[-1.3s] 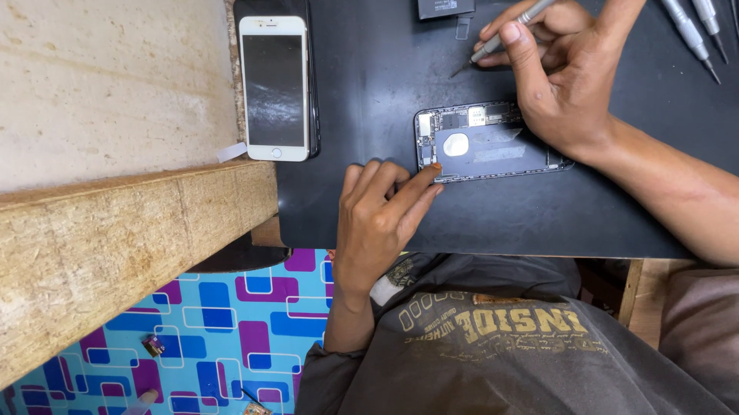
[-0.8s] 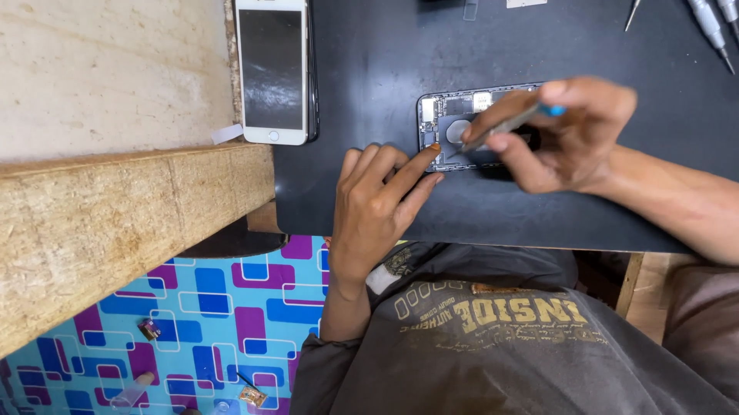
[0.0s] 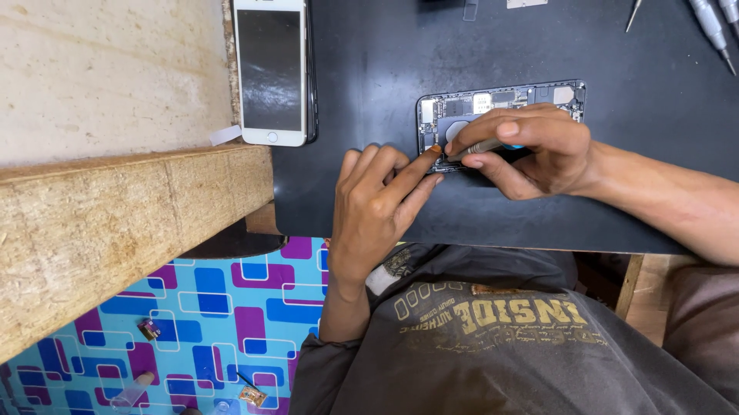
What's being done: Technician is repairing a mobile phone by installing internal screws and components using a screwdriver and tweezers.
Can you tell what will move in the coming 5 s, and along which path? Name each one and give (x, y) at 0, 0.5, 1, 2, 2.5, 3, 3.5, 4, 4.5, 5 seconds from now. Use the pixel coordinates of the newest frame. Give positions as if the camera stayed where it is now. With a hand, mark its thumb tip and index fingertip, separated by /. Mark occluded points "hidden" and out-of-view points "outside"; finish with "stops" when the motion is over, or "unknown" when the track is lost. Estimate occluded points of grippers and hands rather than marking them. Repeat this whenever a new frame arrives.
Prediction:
silver screwdriver with blue cap: (483, 148) (463, 165) (460, 165) (481, 150) (481, 124) (468, 133) (472, 152) (465, 155) (465, 158) (483, 118)
left hand: (441, 175)/(437, 150) (439, 173)/(435, 152) (435, 173)/(435, 152) (444, 177)/(432, 149) (443, 177)/(445, 165) (447, 183)/(444, 169) (448, 189)/(438, 185) stops
right hand: (468, 159)/(505, 126) (468, 171)/(469, 170) (450, 174)/(453, 169) (465, 164)/(501, 123) (466, 140)/(513, 98) (461, 142)/(491, 112) (459, 164)/(488, 136) (458, 162)/(477, 144) (450, 172)/(470, 161) (468, 133)/(514, 84)

